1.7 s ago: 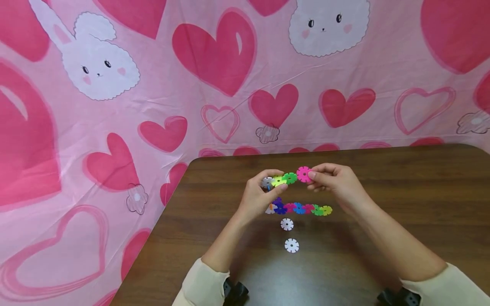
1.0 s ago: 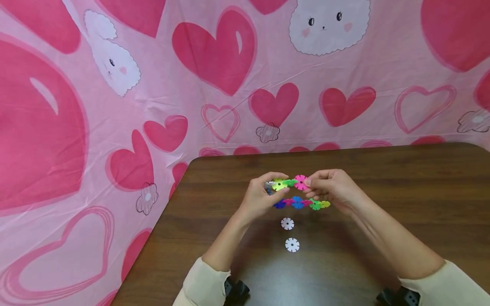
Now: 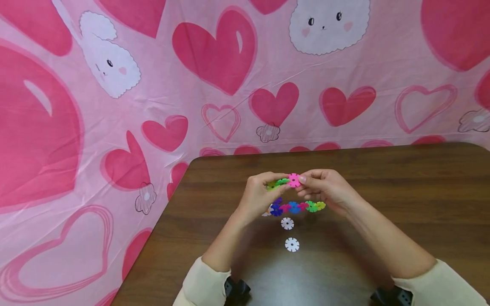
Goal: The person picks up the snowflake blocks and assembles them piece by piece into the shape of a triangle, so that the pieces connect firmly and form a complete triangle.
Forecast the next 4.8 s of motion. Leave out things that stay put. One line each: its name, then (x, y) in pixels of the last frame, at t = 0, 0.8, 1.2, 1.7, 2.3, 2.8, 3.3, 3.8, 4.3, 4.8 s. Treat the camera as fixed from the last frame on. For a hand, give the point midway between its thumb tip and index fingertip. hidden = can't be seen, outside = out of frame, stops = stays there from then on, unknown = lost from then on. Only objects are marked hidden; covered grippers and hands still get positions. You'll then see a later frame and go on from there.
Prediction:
multicolored snowflake block chain: (277, 208) (265, 195) (266, 197) (267, 201) (271, 209) (272, 214) (271, 219) (266, 217) (252, 219) (252, 217)
pink snowflake block: (295, 180) (269, 163) (271, 164) (276, 170) (285, 180) (287, 183) (288, 189) (283, 187) (268, 187) (267, 185)
white snowflake block: (287, 224) (287, 223) (289, 223) (291, 197) (299, 175) (298, 179) (296, 182) (294, 184) (279, 183) (278, 182)
yellow snowflake block: (320, 205) (303, 177) (304, 179) (308, 190) (314, 203) (318, 213) (318, 223) (315, 222) (303, 225) (302, 223)
left hand: (290, 182) (266, 167) (268, 169) (273, 174) (282, 183) (283, 188) (283, 193) (279, 192) (263, 191) (261, 189)
right hand: (299, 182) (285, 223) (291, 223) (294, 197) (306, 175) (304, 180) unknown

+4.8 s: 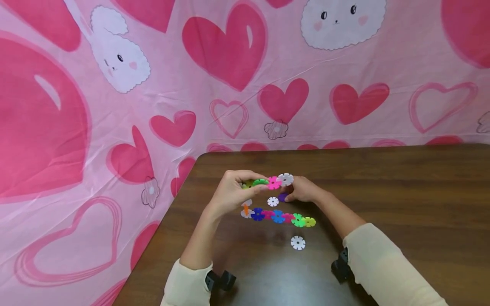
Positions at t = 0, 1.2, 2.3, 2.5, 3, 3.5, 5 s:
multicolored snowflake block chain: (258, 214) (261, 213) (264, 214) (265, 216) (275, 214) (270, 219) (257, 214)
pink snowflake block: (274, 183) (278, 183) (285, 188) (287, 190) (288, 189) hidden hidden
white snowflake block: (286, 179) (290, 180) (297, 186) (298, 187) (299, 185) (288, 186) (265, 177)
purple snowflake block: (283, 197) (308, 179) (309, 186) (308, 188) (309, 184) (298, 186) (273, 175)
yellow snowflake block: (309, 222) (309, 219) (311, 220) (314, 224) (326, 219) (319, 217) (302, 206)
left hand: (268, 187) (273, 186) (282, 194) (282, 194) (285, 189) (298, 188) (273, 178)
right hand: (284, 199) (314, 178) (313, 186) (313, 187) (314, 183) (302, 184) (301, 238)

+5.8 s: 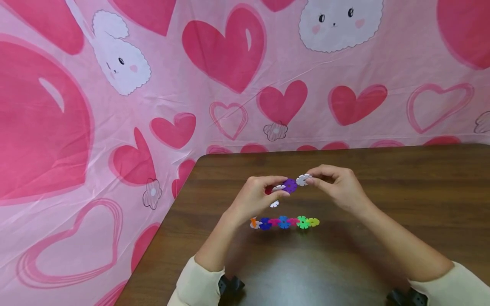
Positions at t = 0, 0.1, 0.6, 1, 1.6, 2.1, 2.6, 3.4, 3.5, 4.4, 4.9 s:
multicolored snowflake block chain: (265, 224) (265, 224) (262, 228) (260, 229) (254, 229) (256, 228) (256, 227) (257, 225) (257, 223) (253, 222) (259, 220)
white snowflake block: (279, 188) (280, 188) (280, 192) (276, 193) (269, 192) stops
purple snowflake block: (290, 185) (291, 186) (291, 191) (288, 193) (279, 191) stops
white snowflake block: (303, 180) (303, 182) (300, 186) (298, 188) (290, 187) stops
white snowflake block: (274, 203) (274, 203) (274, 203) (274, 203) (274, 203) (275, 203) (282, 196) (302, 177) (301, 177) (299, 184) (299, 181)
yellow snowflake block: (313, 222) (313, 222) (311, 231) (308, 232) (302, 230) (305, 230) (305, 229) (304, 223) (304, 221) (299, 224) (305, 218)
left hand: (290, 190) (290, 191) (291, 196) (287, 197) (279, 195) (280, 194) (281, 193) (278, 190) (278, 191) (280, 193) (285, 189)
right hand: (307, 181) (306, 183) (301, 188) (298, 179) (277, 189) (274, 201) (292, 186) (307, 177) (306, 178) (306, 185) (305, 181)

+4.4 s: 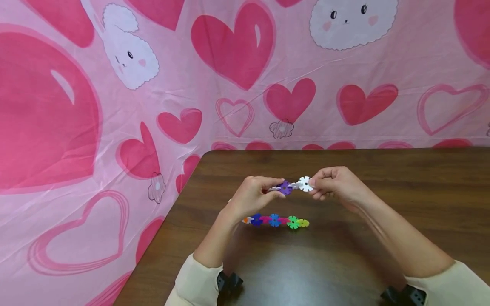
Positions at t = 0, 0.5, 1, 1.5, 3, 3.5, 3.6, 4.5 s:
multicolored snowflake block chain: (256, 220) (263, 219) (262, 219) (274, 212) (296, 208) (298, 210) stops
white snowflake block: (274, 189) (275, 189) hidden hidden (281, 193) stops
white snowflake block: (296, 185) (295, 183) (291, 181) (279, 166) (284, 172) stops
white snowflake block: (305, 184) (306, 180) (302, 179) (291, 159) stops
yellow snowflake block: (303, 224) (309, 218) (307, 215) (321, 196) (306, 168) (301, 171) (300, 170) (298, 173)
left hand: (286, 192) (290, 188) (302, 183) (292, 165) stops
right hand: (311, 185) (311, 181) (309, 180) (326, 198) (311, 168) (303, 171) (302, 171) (300, 174)

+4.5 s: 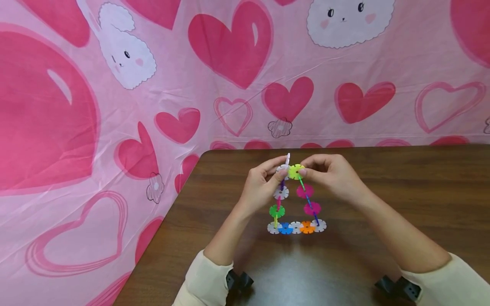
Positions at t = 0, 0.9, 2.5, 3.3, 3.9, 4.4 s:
multicolored snowflake block chain: (295, 210) (294, 209) (289, 214) (289, 217) (287, 217) (276, 221)
pink snowflake block: (279, 202) (279, 201) hidden hidden (277, 199) (264, 207)
white snowflake block: (281, 193) (283, 190) (286, 196) (286, 195) (285, 193) (270, 201)
white snowflake block: (283, 171) (287, 167) (294, 177) (297, 175) (297, 172) (278, 180)
white snowflake block: (288, 160) (291, 156) hidden (308, 165) (308, 163) hidden
yellow snowflake block: (296, 172) (297, 169) (304, 182) (308, 180) (307, 179) (289, 184)
left hand: (289, 164) (291, 160) (297, 171) (300, 171) (302, 170) (282, 175)

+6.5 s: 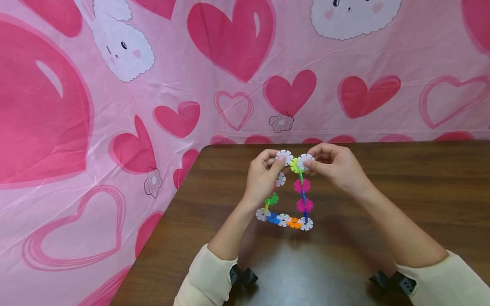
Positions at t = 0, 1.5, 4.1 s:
multicolored snowflake block chain: (287, 201) (287, 190) (292, 213)
white snowflake block: (284, 158) (282, 156) (295, 175)
white snowflake block: (305, 162) (311, 153) (325, 211)
yellow snowflake block: (297, 166) (293, 156) hidden
left hand: (286, 157) (287, 152) (311, 183)

